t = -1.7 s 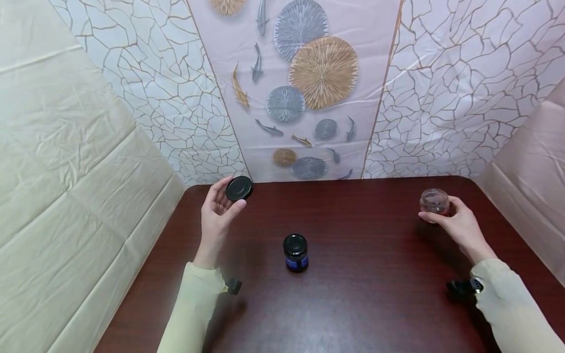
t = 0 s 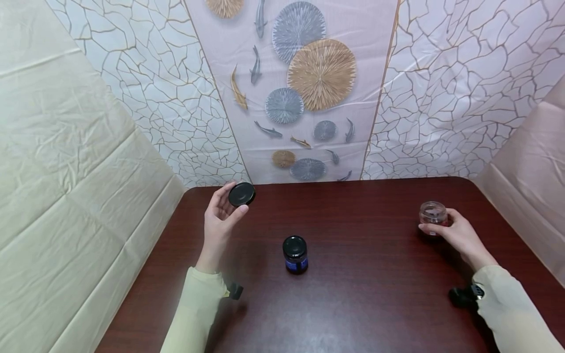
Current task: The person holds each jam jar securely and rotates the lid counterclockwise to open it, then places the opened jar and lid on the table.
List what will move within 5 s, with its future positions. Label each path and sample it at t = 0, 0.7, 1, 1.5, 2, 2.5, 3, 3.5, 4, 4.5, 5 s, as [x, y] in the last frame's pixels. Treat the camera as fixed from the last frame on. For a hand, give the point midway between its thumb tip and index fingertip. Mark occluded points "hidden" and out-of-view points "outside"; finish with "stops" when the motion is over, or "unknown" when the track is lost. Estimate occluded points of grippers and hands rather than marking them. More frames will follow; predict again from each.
black jar lid with white inside: [242, 194] [243, 194] [243, 194] [239, 193] [232, 193] [225, 193] [221, 192] [214, 191] [208, 194] [205, 201] [205, 208]
left hand: [246, 195] [248, 195] [248, 195] [244, 193] [237, 191] [233, 189] [230, 189] [223, 188] [218, 191] [216, 196] [216, 204]

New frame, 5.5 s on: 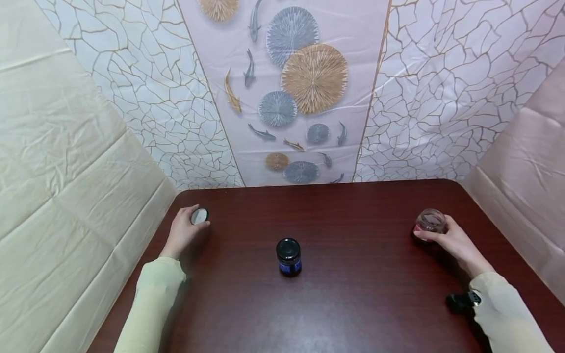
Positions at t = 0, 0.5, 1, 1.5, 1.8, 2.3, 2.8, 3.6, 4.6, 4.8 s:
black jar lid with white inside: [200, 217] [200, 221] [201, 226] [202, 229] [202, 231] [202, 232] [201, 233] [201, 233] [201, 233] hidden
left hand: [209, 212] [210, 216] [211, 221] [212, 225] [212, 226] [213, 228] [212, 226] [208, 203] [224, 206] [230, 208]
right hand: [426, 223] [426, 224] [427, 224] [427, 224] [427, 224] [426, 224] [424, 223] [436, 196] [382, 192] [365, 201]

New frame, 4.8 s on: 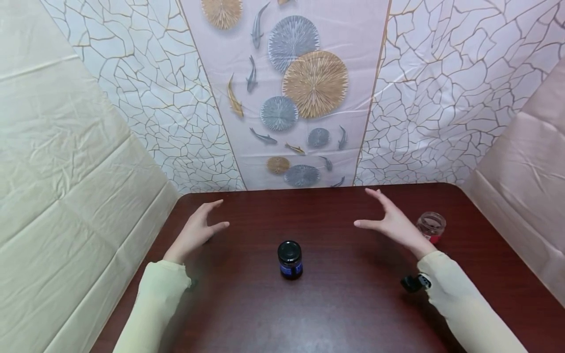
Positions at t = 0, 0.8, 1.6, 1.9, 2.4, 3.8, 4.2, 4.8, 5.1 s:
blue-label jam jar with black lid: [290, 260] [290, 260] [290, 260] [290, 260] [290, 259] [294, 239] [301, 221] [318, 196] [323, 196]
left hand: [232, 210] [239, 216] [240, 218] [240, 219] [240, 221] [245, 222] unknown
right hand: [366, 204] [320, 236] [297, 254] [293, 256] [290, 259] [294, 238] [301, 217] [317, 194] [322, 194]

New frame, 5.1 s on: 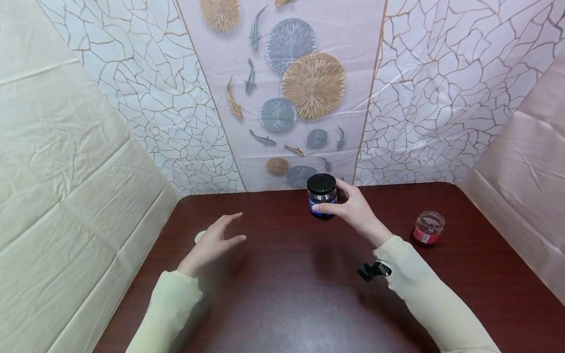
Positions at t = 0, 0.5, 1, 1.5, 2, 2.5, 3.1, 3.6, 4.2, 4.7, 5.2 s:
blue-label jam jar with black lid: [322, 196] [327, 204] [327, 212] [316, 224] [310, 235] [307, 247] [306, 242] [306, 228] [311, 236] [309, 234] [306, 227]
left hand: [251, 224] [254, 224] [262, 221] [285, 214] [300, 220] [308, 237] [313, 232] [314, 217] [309, 227] [308, 226] [307, 217]
right hand: [321, 195] [325, 202] [323, 210] [313, 224] [311, 234] [309, 248] [306, 240] [306, 224] [311, 234] [308, 231] [307, 224]

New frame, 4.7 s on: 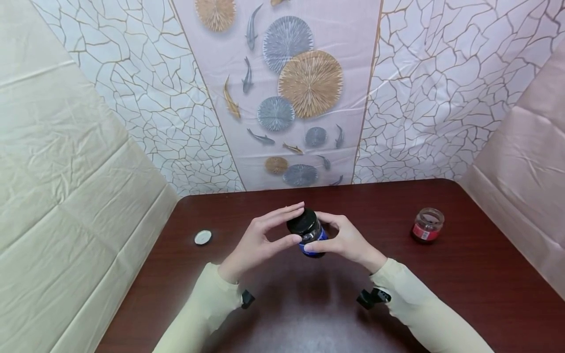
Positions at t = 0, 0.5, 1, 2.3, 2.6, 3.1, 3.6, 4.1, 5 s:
right hand: [307, 229] [305, 222] [309, 236] [308, 241] [308, 238] [308, 230] [308, 226] [309, 240] [308, 231]

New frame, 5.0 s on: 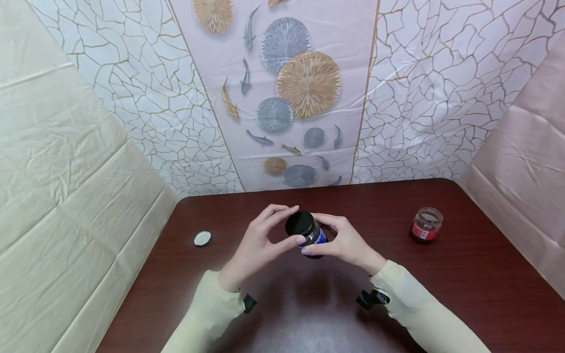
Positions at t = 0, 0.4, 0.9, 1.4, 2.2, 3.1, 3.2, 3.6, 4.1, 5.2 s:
blue-label jam jar with black lid: [306, 234] [306, 233] [305, 239] [304, 236] [303, 238] [306, 235] [306, 235] [307, 234] [306, 237] [299, 245]
left hand: [307, 223] [309, 220] [307, 229] [306, 226] [315, 223] [313, 224] [312, 224] [306, 223] [305, 226] [318, 233]
right hand: [306, 231] [305, 231] [307, 236] [305, 234] [304, 238] [307, 234] [308, 233] [307, 231] [307, 235] [300, 246]

